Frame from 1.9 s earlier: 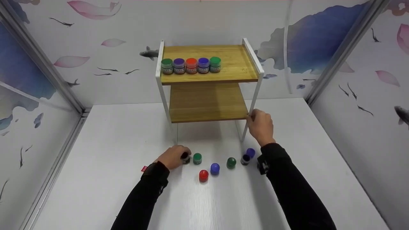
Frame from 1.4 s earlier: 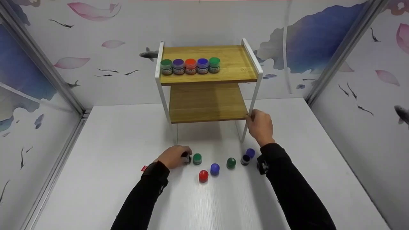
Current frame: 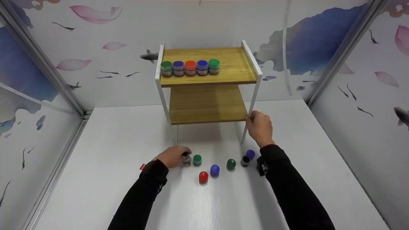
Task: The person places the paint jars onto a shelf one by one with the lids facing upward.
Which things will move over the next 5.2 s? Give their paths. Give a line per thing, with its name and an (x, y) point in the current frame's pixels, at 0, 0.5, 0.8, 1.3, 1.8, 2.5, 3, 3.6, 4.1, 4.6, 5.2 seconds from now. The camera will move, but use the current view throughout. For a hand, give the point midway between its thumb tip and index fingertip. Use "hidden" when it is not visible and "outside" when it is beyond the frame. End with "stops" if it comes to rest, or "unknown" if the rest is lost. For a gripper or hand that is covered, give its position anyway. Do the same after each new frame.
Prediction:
black-lidded paint jar: (185, 158) (183, 154) (184, 152) (190, 151) (201, 145) (214, 130) (222, 117) (228, 95) (230, 76) (229, 67) (226, 67)
left hand: (192, 156) (189, 152) (191, 150) (197, 148) (208, 143) (221, 128) (228, 116) (237, 95) (238, 75) (236, 66) (232, 66)

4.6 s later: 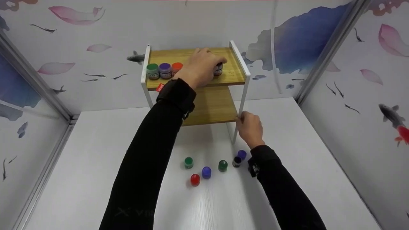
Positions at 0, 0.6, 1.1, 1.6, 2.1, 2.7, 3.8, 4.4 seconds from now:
left hand: (224, 67) (220, 67) (221, 68) (226, 80) (218, 99) (199, 117) (183, 154) (192, 161)

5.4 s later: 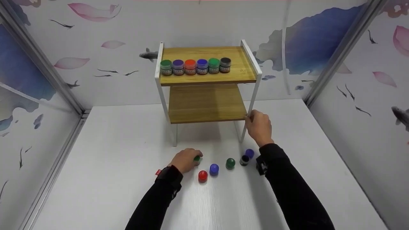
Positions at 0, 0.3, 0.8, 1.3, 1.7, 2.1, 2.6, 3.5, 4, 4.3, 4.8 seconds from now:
green-lidded paint jar: (197, 160) (197, 160) (194, 161) (196, 161) (196, 159) (199, 154) (204, 151) (217, 134) (227, 122) (232, 109) (239, 91)
left hand: (204, 160) (203, 160) (200, 161) (202, 161) (204, 160) (207, 155) (212, 150) (224, 133) (233, 122) (238, 110) (246, 92)

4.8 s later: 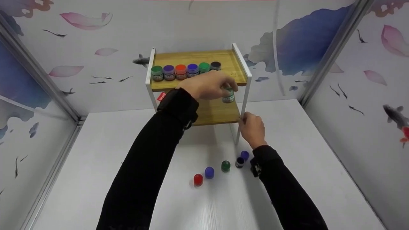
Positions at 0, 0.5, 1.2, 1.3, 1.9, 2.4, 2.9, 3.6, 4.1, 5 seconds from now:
green-lidded paint jar: (228, 95) (231, 78) (232, 70) stops
left hand: (236, 95) (240, 78) (239, 69) (239, 69) (237, 69) (241, 72) (238, 79) (223, 117) (200, 135) (165, 130)

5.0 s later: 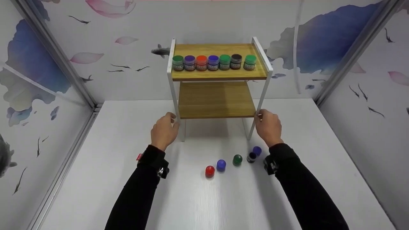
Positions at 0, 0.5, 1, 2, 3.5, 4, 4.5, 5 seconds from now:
right hand: (258, 116) (256, 129) (223, 154) (211, 173) (207, 172) (207, 171) (207, 172) (207, 166)

